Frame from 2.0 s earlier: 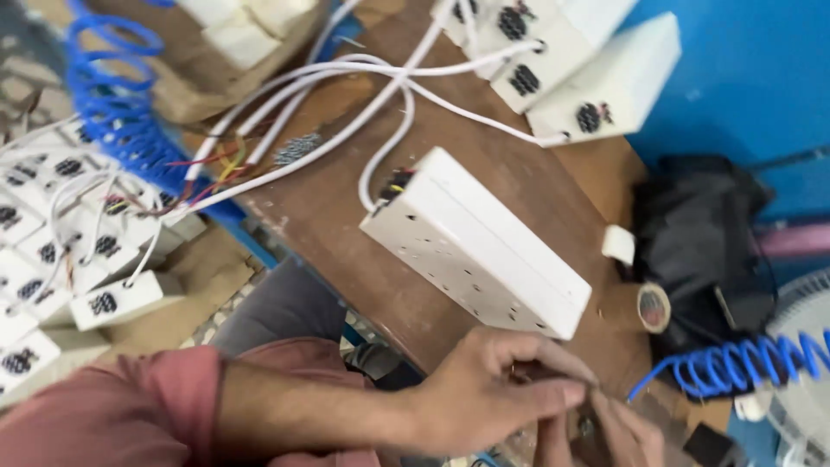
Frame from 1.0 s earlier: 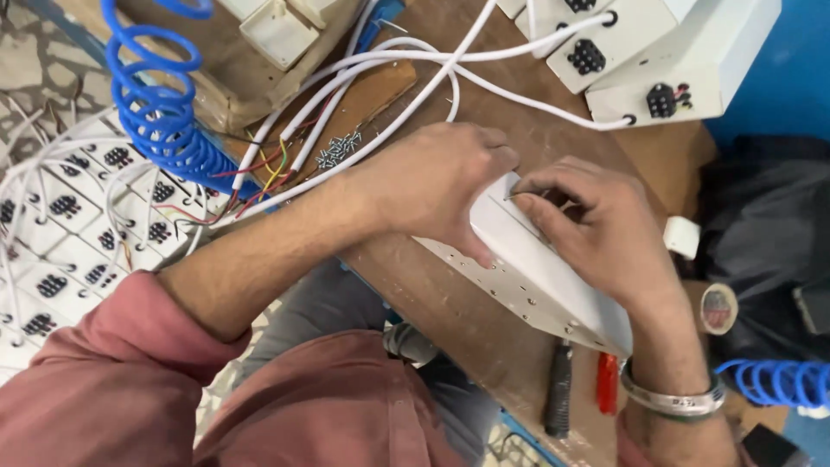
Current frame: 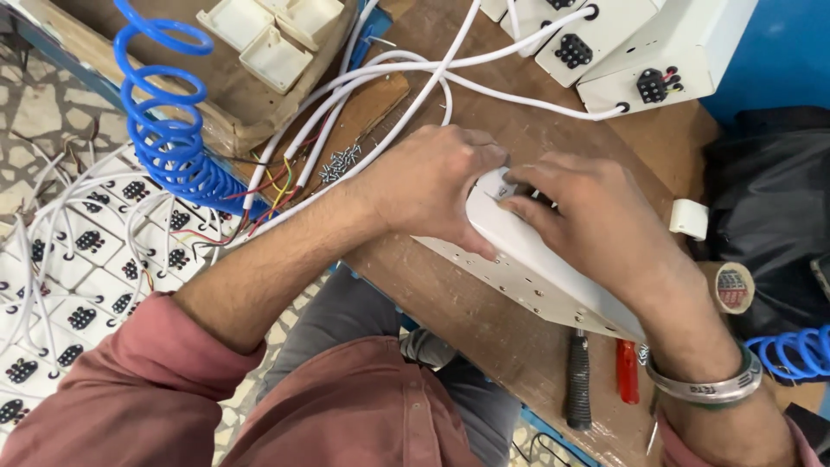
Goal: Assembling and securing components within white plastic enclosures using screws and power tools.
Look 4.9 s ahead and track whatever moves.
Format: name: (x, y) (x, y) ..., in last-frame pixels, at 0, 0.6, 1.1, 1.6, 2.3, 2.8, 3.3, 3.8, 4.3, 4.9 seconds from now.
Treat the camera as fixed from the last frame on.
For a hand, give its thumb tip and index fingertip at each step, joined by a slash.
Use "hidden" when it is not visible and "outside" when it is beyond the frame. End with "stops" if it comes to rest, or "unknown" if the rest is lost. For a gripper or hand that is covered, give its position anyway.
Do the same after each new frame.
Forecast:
white enclosure with cable: (529, 263) (524, 270) (528, 268) (522, 267) (604, 280) (563, 274) (591, 290) (549, 278) (541, 268) (549, 267)
silver pneumatic screwdriver: hidden hidden hidden hidden outside (708, 445) outside outside (798, 151) (776, 151)
left hand: (484, 255)/(500, 160) (484, 257)/(499, 166) (486, 250)/(498, 175) (485, 252)/(495, 182) (488, 251)/(521, 174) (489, 218)/(498, 161) (497, 221)/(509, 166) (483, 208)/(497, 191) (486, 202)/(498, 185) (488, 201)/(498, 186)
right hand: (517, 209)/(509, 182) (511, 206)/(508, 190) (514, 211)/(502, 178) (504, 203)/(509, 173) (503, 208)/(527, 180) (670, 420)/(709, 439) outside (637, 119)/(680, 53) (607, 116)/(648, 53) (579, 135)/(620, 59)

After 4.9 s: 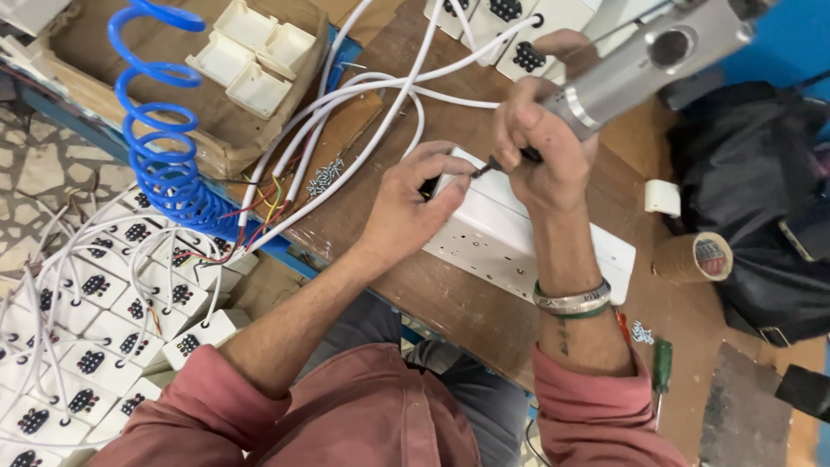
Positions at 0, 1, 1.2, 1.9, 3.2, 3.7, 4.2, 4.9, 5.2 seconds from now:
white enclosure with cable: (519, 233) (529, 239) (530, 239) (528, 242) (538, 243) (561, 260) (525, 289) (516, 278) (485, 267)
silver pneumatic screwdriver: (622, 75) (606, 86) (606, 85) (584, 101) (566, 92) (767, 398) (709, 423) stops
left hand: (462, 188)/(470, 174) (463, 153)/(480, 164) (463, 153)/(481, 162) (464, 157)/(477, 163) (474, 167)/(487, 149) (486, 176)/(495, 170) (439, 235)/(412, 205) (441, 287)/(439, 213) (401, 168)/(430, 148)
right hand: (523, 111)/(544, 40) (507, 112)/(541, 56) (511, 111)/(536, 68) (484, 127)/(521, 64) (492, 124)/(538, 50) (716, 398)/(758, 412) (651, 378)/(623, 373) (522, 353)/(555, 319) (506, 342)/(540, 310)

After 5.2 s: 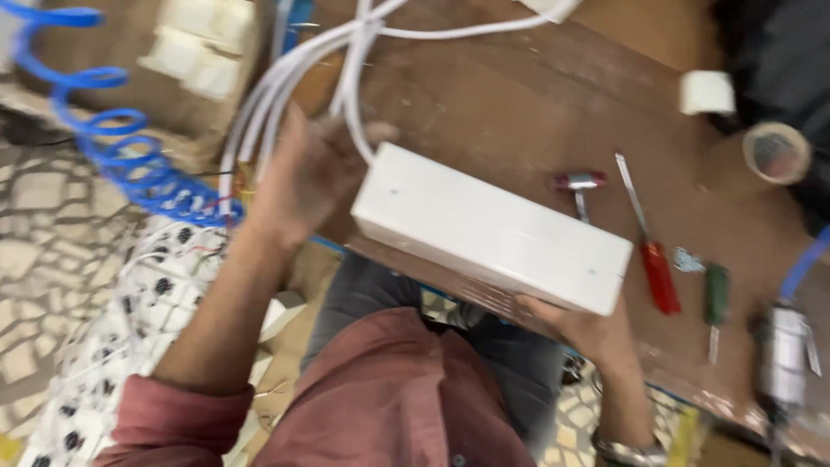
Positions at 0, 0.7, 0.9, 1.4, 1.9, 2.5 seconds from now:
white enclosure with cable: (490, 231) (458, 375) (326, 416) outside outside (295, 363)
left hand: (341, 147)/(375, 117) outside outside outside outside (231, 354)/(259, 348)
right hand: (524, 308)/(562, 268) (420, 282)/(444, 219) (371, 322)/(375, 254) (302, 369)/(262, 323) (299, 348)/(286, 317) (316, 322)/(312, 296)

